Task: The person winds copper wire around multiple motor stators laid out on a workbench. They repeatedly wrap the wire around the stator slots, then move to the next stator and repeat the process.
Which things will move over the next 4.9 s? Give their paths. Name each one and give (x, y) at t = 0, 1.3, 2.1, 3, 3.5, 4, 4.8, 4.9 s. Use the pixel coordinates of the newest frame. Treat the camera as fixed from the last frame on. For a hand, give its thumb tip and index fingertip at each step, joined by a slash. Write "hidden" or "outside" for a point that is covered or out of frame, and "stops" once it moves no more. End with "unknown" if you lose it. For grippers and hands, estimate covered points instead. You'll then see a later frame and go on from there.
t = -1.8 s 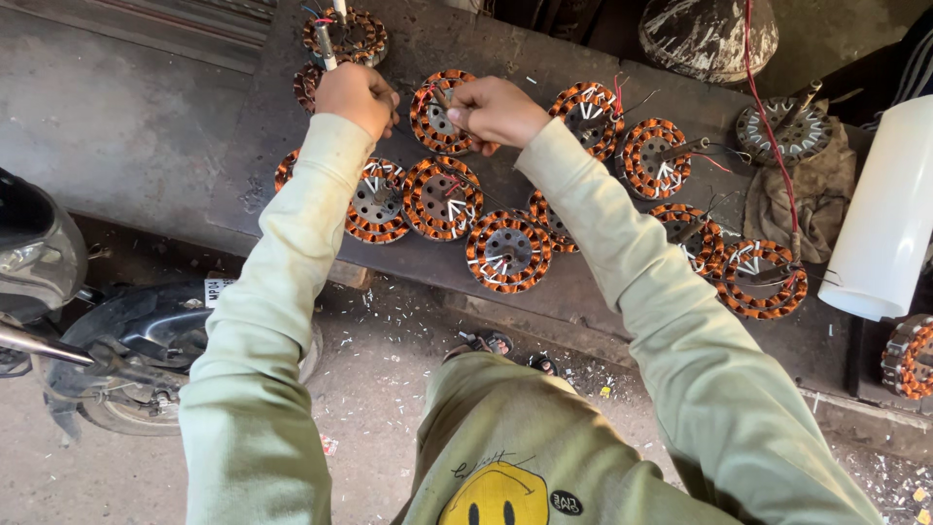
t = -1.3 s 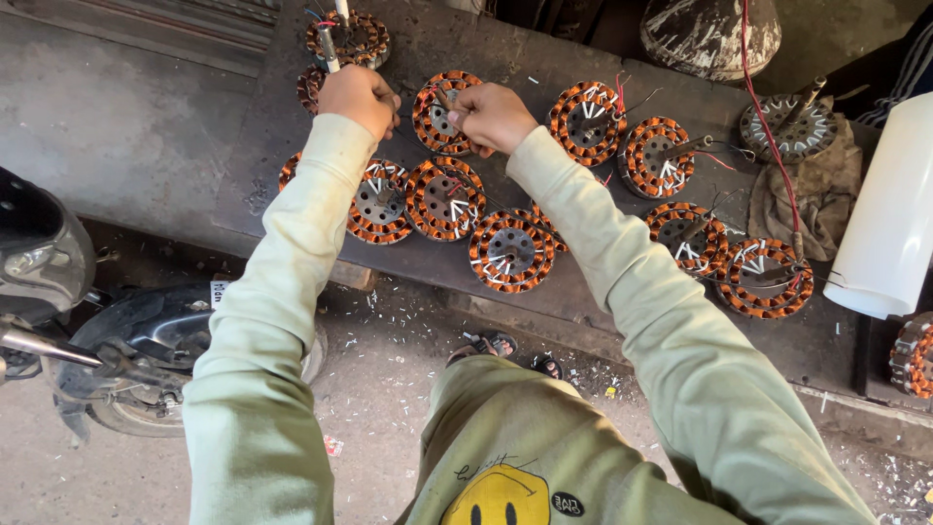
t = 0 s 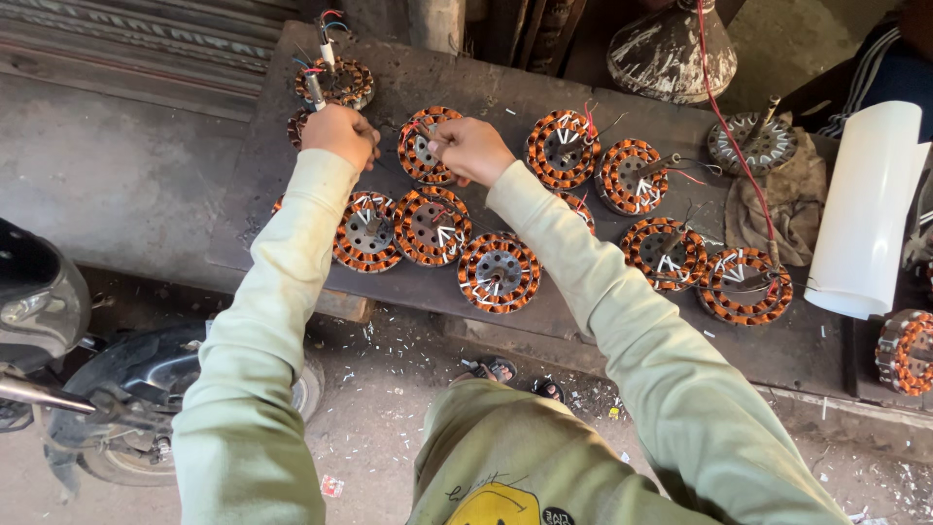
black twisted test lead wire: (424, 134) (428, 141) (428, 138) (432, 140) (432, 141) (431, 142) (439, 151) (441, 148)
right hand: (422, 141)/(434, 159) (431, 148)/(441, 164) (429, 140)/(437, 156) (435, 142)/(439, 155) (433, 138)/(439, 145) (438, 139)/(436, 137) (441, 150)/(440, 150) (447, 147)/(445, 146)

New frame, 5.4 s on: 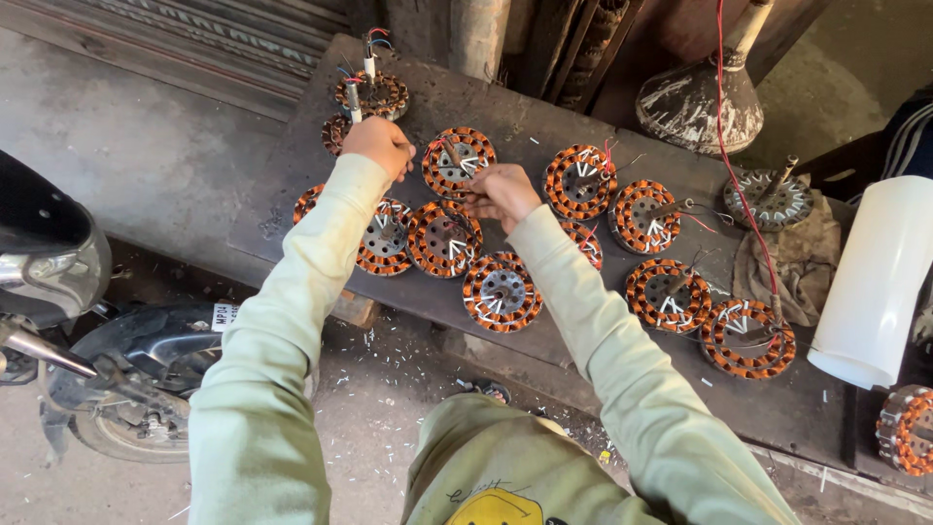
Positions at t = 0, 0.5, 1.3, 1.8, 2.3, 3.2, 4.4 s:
black twisted test lead wire: (458, 185) (448, 186) (455, 188) (462, 175) (461, 172) (512, 312) (550, 358)
left hand: (418, 145)/(416, 156) (416, 144)/(411, 158) (419, 147)/(415, 159) (420, 148)/(416, 158) (418, 150)/(414, 161) (411, 274)/(417, 265) (534, 381)/(529, 372)
right hand: (469, 179)/(461, 180) (460, 179)/(449, 178) (467, 181)/(457, 182) (473, 165)/(467, 166) (466, 165)/(462, 167) (524, 287)/(516, 278) (563, 358)/(571, 358)

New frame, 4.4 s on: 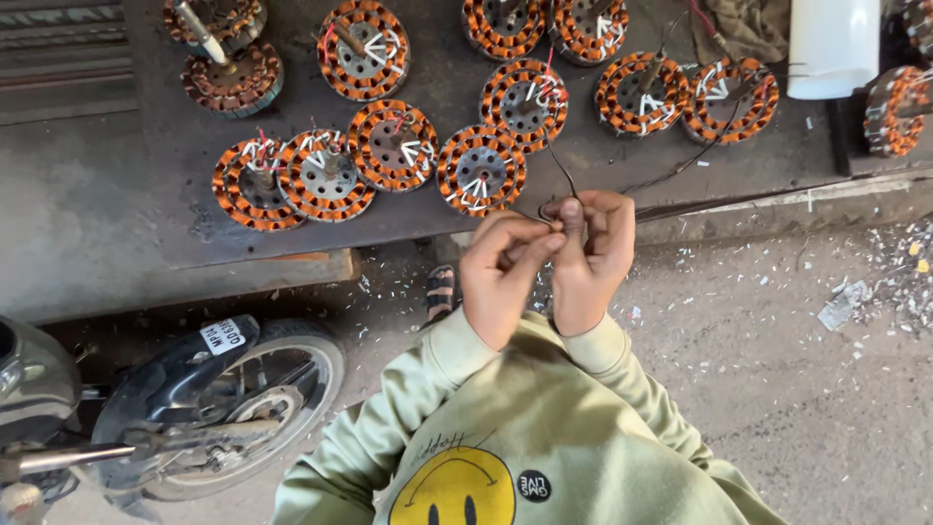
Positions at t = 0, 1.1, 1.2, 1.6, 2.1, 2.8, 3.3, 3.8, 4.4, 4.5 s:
black twisted test lead wire: (561, 213) (679, 190) (678, 187) (626, 186) (538, 220) (508, 249) stops
left hand: (556, 242)/(547, 236) (443, 180)/(445, 175) (442, 182)/(444, 178) (451, 216)/(454, 211) (535, 244)/(526, 232) (456, 239)/(453, 231) (458, 244)/(455, 237) stops
right hand: (573, 207)/(581, 202) (677, 189)/(691, 186) (673, 187)/(686, 184) (622, 186)/(633, 182) (539, 219)/(547, 215) (520, 234)/(525, 231) stops

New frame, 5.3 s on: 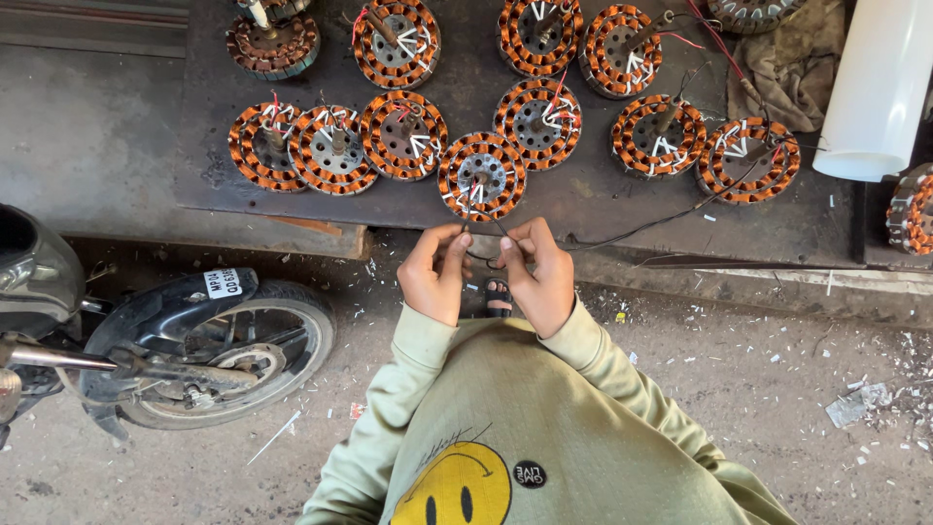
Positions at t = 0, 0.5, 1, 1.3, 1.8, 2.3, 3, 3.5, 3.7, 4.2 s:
black twisted test lead wire: (496, 260) (500, 263) (506, 266) (506, 266) (506, 269) (506, 266) (507, 265) (506, 270) (506, 270) (497, 278)
left hand: (466, 238)/(464, 230) (459, 257)/(456, 249) (472, 261)/(470, 256) (473, 259)/(469, 254) (476, 259)/(472, 254) (474, 257)/(470, 253) (476, 257)/(473, 251) (477, 258)/(473, 254) (476, 259)/(472, 254) (460, 268)/(457, 263)

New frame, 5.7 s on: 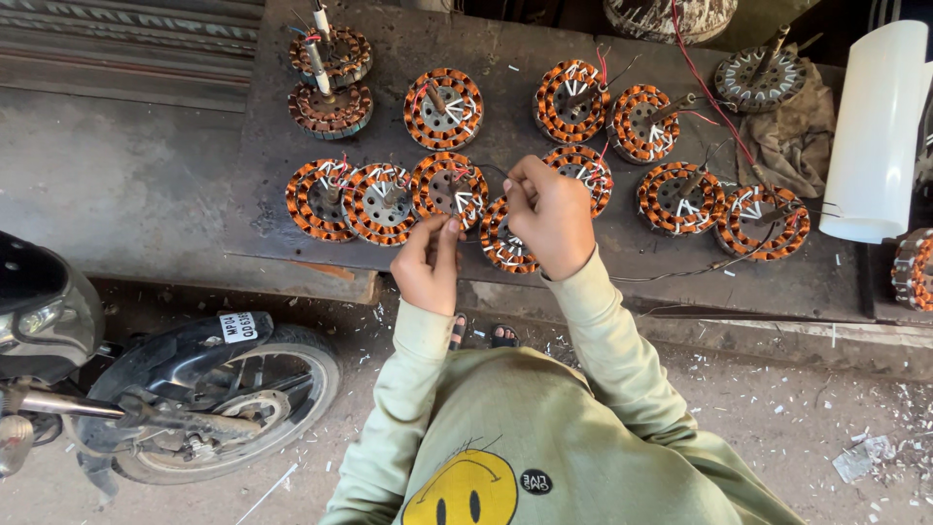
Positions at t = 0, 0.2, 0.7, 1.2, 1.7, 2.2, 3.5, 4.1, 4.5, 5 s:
black twisted test lead wire: (500, 172) (499, 170) (497, 167) (498, 168) (499, 168) (468, 259) (449, 244) stops
left hand: (453, 225)/(454, 220) (452, 211)/(451, 206) (449, 209)/(447, 204) (458, 219)/(461, 221) (454, 217)/(456, 221) (424, 253)/(424, 246) (414, 235)/(413, 228) (401, 204)/(398, 200) (407, 228)/(411, 224) (410, 223)/(415, 222)
right hand: (510, 184)/(513, 187) (510, 181)/(515, 186) (508, 181)/(513, 185) (509, 181)/(514, 183) (512, 181)/(517, 183) (477, 212)/(484, 213) (465, 185)/(470, 188) (468, 189)/(473, 191) (468, 195)/(471, 195) (464, 196)/(471, 197)

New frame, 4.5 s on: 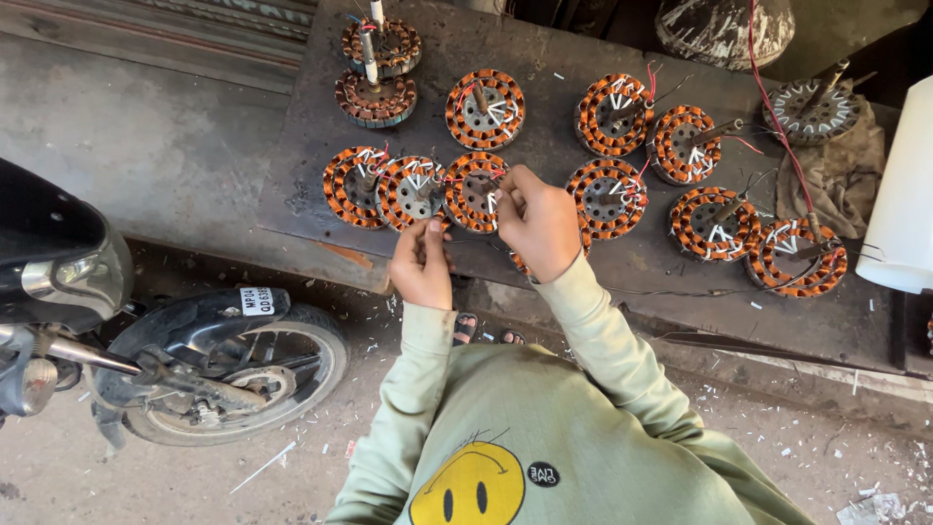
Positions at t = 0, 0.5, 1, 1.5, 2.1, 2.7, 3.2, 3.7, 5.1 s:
black twisted test lead wire: (477, 244) (475, 242) (437, 173) (429, 181) (433, 174) (429, 167) (425, 168) (428, 169) (424, 178)
left hand: (435, 223)/(439, 220) (438, 219)/(443, 218) (409, 218)/(413, 216) (410, 219)/(416, 217) (406, 190)/(404, 185) (402, 175)/(400, 175) (402, 172)/(400, 172) (392, 200)/(393, 197) (388, 196)/(392, 194)
right hand: (501, 197)/(505, 198) (497, 197)/(504, 200) (442, 180)/(450, 181) (439, 171)/(445, 170) (443, 165)/(447, 164) (436, 162)/(439, 161) (434, 164)/(436, 161) (437, 163)/(439, 161) (430, 179)/(436, 177)

